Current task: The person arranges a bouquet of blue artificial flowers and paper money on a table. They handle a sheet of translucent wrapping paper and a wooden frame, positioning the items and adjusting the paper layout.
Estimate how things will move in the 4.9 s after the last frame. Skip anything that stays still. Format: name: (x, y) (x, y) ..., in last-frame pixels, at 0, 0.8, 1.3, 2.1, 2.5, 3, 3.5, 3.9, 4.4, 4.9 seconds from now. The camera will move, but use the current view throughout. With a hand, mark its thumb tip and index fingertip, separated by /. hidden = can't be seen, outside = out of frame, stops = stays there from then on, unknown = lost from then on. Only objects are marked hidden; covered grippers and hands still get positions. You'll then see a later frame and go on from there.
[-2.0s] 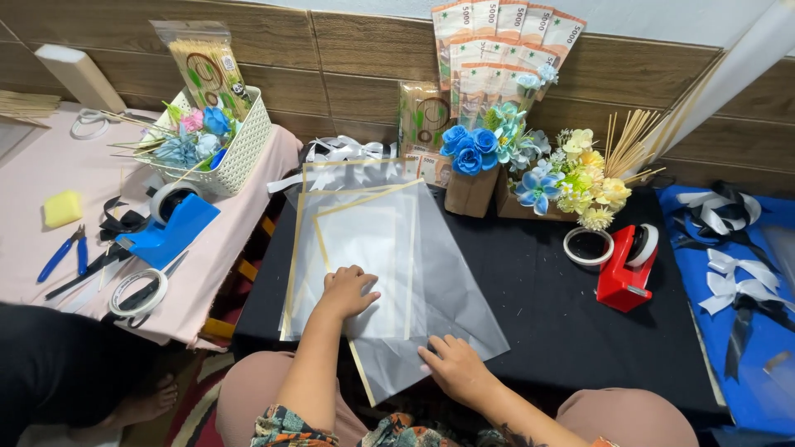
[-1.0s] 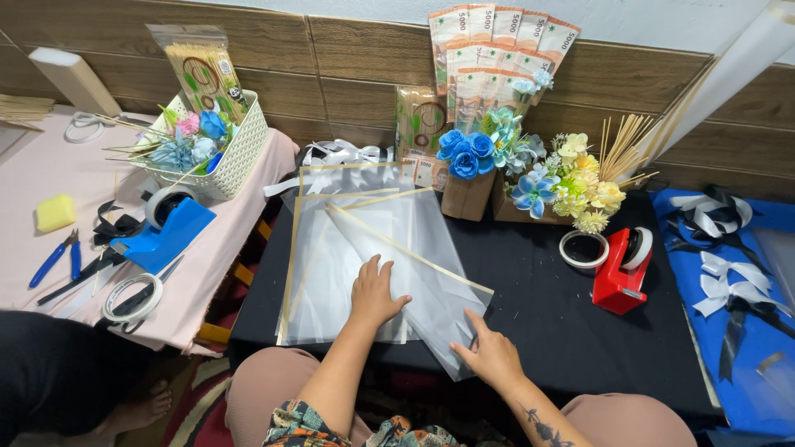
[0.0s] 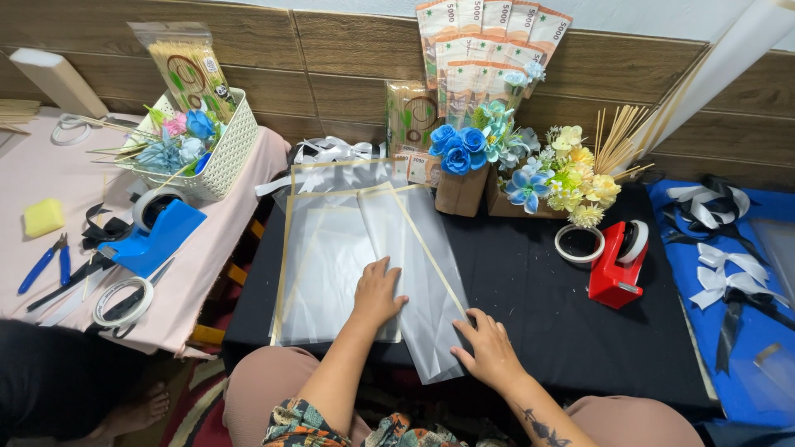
translucent gold-edged wrapping sheet: (416, 279) (408, 289) (408, 290) (410, 294) (409, 294) (406, 291) (393, 295) (330, 280) (326, 284) (336, 284)
translucent gold-edged wrapping sheet: (345, 248) (345, 248) (345, 248) (345, 248) (345, 248) (345, 248) (345, 248) (345, 248) (379, 250) (430, 265)
left hand: (406, 298)/(397, 271) (388, 305)/(382, 275) (387, 304)/(382, 274) (389, 309)/(381, 274) (392, 312)/(379, 279) (386, 305)/(379, 268) (374, 292)/(349, 257) (281, 282)/(288, 245) (302, 281)/(280, 257) (313, 282)/(297, 254)
right hand: (454, 351)/(455, 323) (448, 347)/(444, 318) (446, 345)/(443, 314) (443, 335)/(440, 303) (445, 334)/(440, 303) (447, 327)/(447, 299) (451, 325)/(441, 303) (420, 291)/(428, 286) (436, 274)/(436, 264) (487, 301)/(482, 276)

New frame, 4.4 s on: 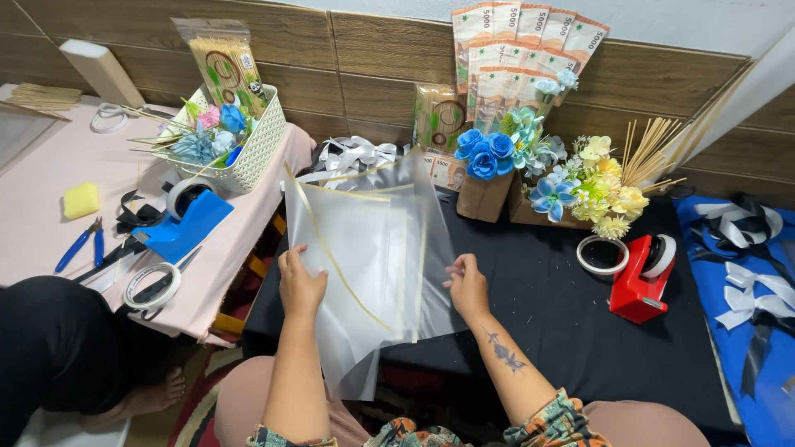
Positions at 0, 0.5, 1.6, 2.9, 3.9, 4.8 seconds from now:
translucent gold-edged wrapping sheet: (348, 279) (357, 280) (409, 287) (405, 295) (414, 299) (419, 301)
translucent gold-edged wrapping sheet: (404, 248) (455, 265) (510, 290) (533, 278) (501, 305) (435, 302)
left hand: (324, 275)/(305, 250) (335, 276)/(321, 248) (411, 290)/(377, 258) (351, 303)/(365, 261) (383, 286)/(357, 264) (370, 296)/(389, 275)
right hand: (456, 276)/(456, 266) (507, 306)/(503, 280) (557, 346)/(570, 312) (591, 321)/(583, 301) (525, 341)/(520, 339) (488, 325)/(482, 318)

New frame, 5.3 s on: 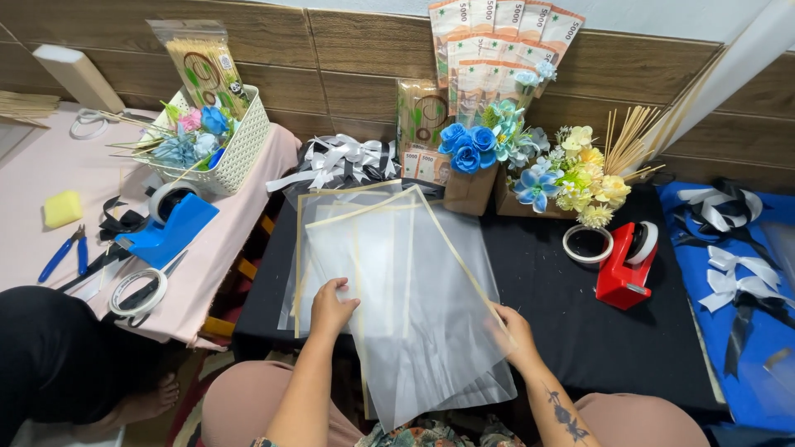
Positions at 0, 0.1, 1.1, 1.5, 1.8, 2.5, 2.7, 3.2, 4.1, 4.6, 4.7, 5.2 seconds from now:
translucent gold-edged wrapping sheet: (429, 304) (433, 304) (471, 295) (469, 296) (473, 297) (477, 304) stops
translucent gold-edged wrapping sheet: (407, 298) (408, 298) (421, 290) stops
left hand: (356, 303)/(345, 283) (356, 302)/(345, 283) (373, 303)/(358, 281) (393, 304)/(389, 283) (419, 327)/(415, 296) (429, 329)/(422, 297) stops
right hand: (484, 321)/(487, 305) (490, 319)/(493, 301) (520, 355)/(517, 332) (531, 308)/(546, 310) (525, 324)/(537, 316) (534, 319)/(549, 312) (532, 322)/(550, 312) (527, 323)/(553, 307) (518, 321)/(530, 308) stops

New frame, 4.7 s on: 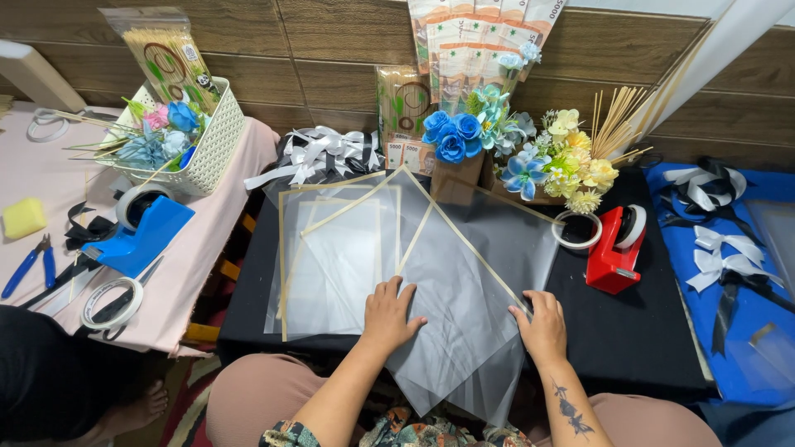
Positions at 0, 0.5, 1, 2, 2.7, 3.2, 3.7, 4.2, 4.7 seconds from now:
translucent gold-edged wrapping sheet: (412, 286) (413, 286) (413, 285) (412, 284) (411, 284) (413, 286) (419, 301) (418, 300) (414, 290)
left hand: (424, 320)/(412, 287) (425, 323)/(411, 286) (424, 323)/(411, 285) (424, 322)/(410, 285) (424, 324)/(410, 286) (422, 328)/(411, 290) (424, 339)/(409, 294) stops
right hand: (512, 310)/(525, 296) (515, 310)/(522, 300) (514, 307)/(519, 305) (515, 309)/(518, 298) (514, 312)/(519, 299) (506, 298)/(512, 278) (495, 301)/(506, 282) (487, 261)/(499, 239) (470, 170)/(482, 157)

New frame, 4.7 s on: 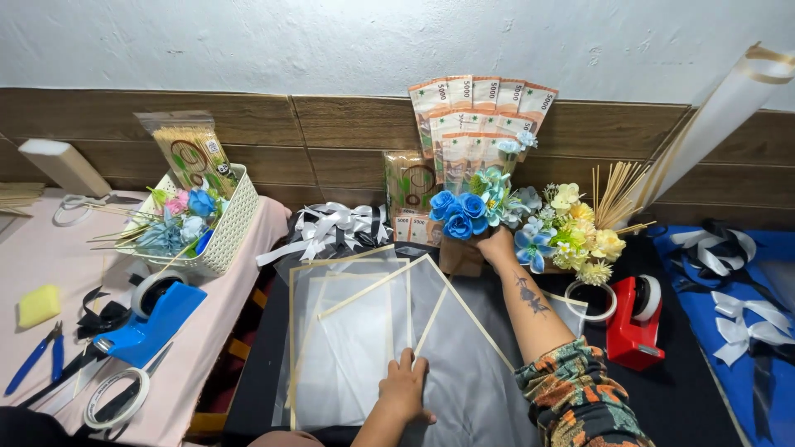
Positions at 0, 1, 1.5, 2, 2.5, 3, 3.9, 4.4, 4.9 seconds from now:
banknote bouquet with blue roses: (476, 174) (480, 158) (478, 156) (494, 177) stops
right hand: (478, 239)/(489, 225) (482, 221)/(485, 213) (471, 221)/(487, 211) (532, 332)/(523, 318) (511, 362)/(513, 334) (591, 330)/(610, 315) (532, 247)/(526, 255) (541, 253)/(539, 262) (527, 263)/(543, 274)

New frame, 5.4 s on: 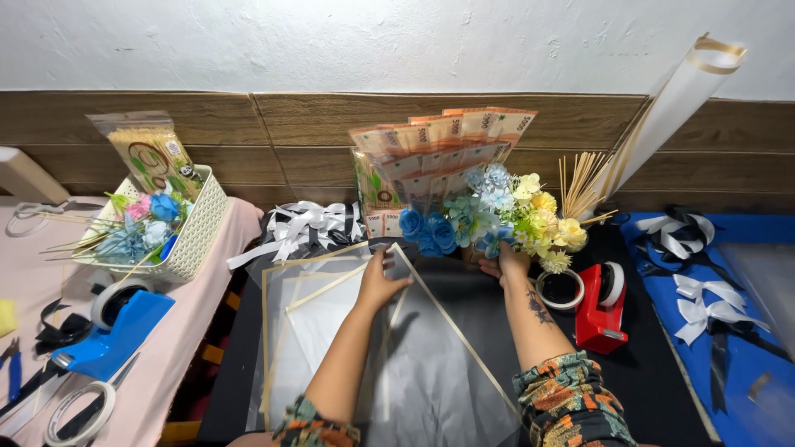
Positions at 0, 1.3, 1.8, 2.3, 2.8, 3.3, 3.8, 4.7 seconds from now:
banknote bouquet with blue roses: (437, 192) (387, 153) (415, 163) (416, 162) (413, 158) (410, 157) (409, 163) (460, 144)
cardboard box of yellow and blue flowers: (519, 221) (530, 222) (592, 257) (706, 320) (654, 303) (634, 283) stops
left hand: (413, 283)/(389, 246) (398, 223)/(396, 215) (401, 228)/(402, 221) (401, 231)/(402, 224) (398, 231)/(399, 225) (398, 234)/(400, 227) (401, 235)/(402, 229) (434, 221)/(423, 207)
right hand: (502, 243)/(503, 252) (512, 257)/(506, 264) (612, 290)/(611, 289) (755, 351)/(757, 368) (697, 325)/(698, 316) (668, 295)/(678, 277) (720, 272)/(737, 271) (478, 333)/(486, 320)

